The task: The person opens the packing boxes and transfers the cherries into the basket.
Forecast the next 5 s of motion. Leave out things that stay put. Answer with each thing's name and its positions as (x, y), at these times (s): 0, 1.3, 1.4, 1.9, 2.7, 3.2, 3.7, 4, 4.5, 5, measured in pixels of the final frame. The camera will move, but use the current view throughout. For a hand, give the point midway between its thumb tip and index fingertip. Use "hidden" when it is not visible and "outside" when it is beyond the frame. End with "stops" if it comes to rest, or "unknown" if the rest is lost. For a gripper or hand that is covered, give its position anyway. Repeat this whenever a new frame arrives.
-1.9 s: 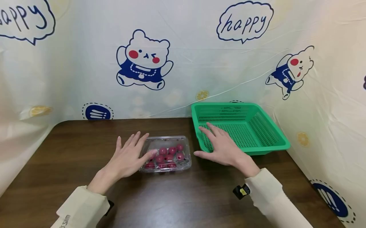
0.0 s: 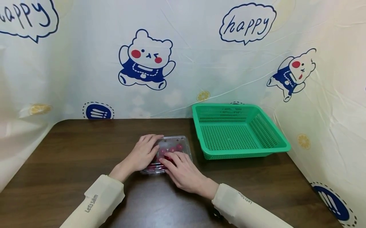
left hand: (155, 142) (151, 144) (151, 144) (150, 146) (150, 148) (150, 148) (149, 151) stops
right hand: (157, 167) (162, 164) (162, 164) (163, 163) (168, 159) (169, 159) (170, 158) stops

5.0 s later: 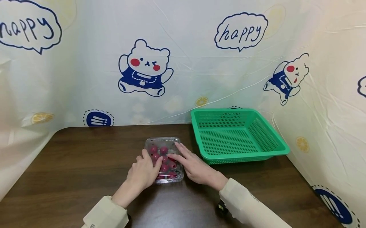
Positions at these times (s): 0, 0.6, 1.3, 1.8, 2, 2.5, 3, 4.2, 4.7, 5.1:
left hand: (147, 157) (144, 156) (145, 156) (145, 157) (145, 156) (145, 157) (149, 155) (178, 171) stops
right hand: (170, 161) (171, 157) (178, 160) (176, 168) (176, 168) (175, 168) (176, 171) stops

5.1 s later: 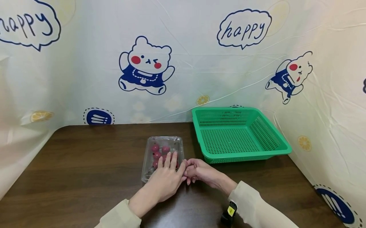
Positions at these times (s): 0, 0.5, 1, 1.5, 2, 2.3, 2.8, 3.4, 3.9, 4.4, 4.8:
left hand: (180, 169) (178, 170) (178, 170) (178, 169) (179, 168) (179, 168) (178, 167) (174, 158) (168, 154) (164, 152) (158, 147)

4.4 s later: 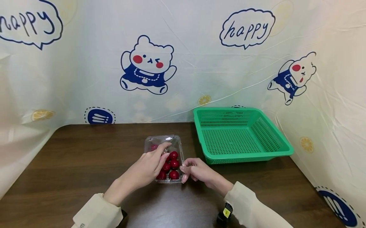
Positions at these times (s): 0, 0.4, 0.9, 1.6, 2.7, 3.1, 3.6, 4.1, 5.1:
left hand: (165, 152) (160, 147) (151, 148) (132, 148) (108, 150) (107, 154) (105, 159) (105, 164) (108, 169)

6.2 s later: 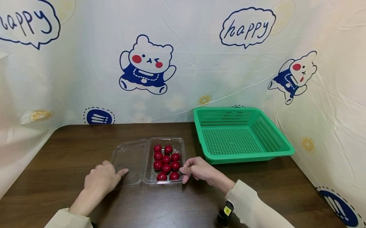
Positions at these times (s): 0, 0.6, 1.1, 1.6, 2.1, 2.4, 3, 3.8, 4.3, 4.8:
left hand: (110, 170) (108, 171) (109, 166) (125, 160) (138, 158) stops
right hand: (176, 172) (176, 172) (176, 172) (177, 172) (176, 172) (176, 172) (176, 172) (178, 173) (177, 168) (167, 152)

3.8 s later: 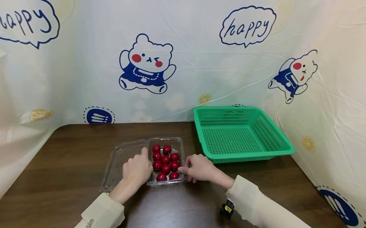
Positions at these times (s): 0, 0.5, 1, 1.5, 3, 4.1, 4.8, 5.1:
right hand: (177, 173) (177, 167) (166, 152) (162, 151) (159, 157) (159, 156) (159, 152) (160, 149)

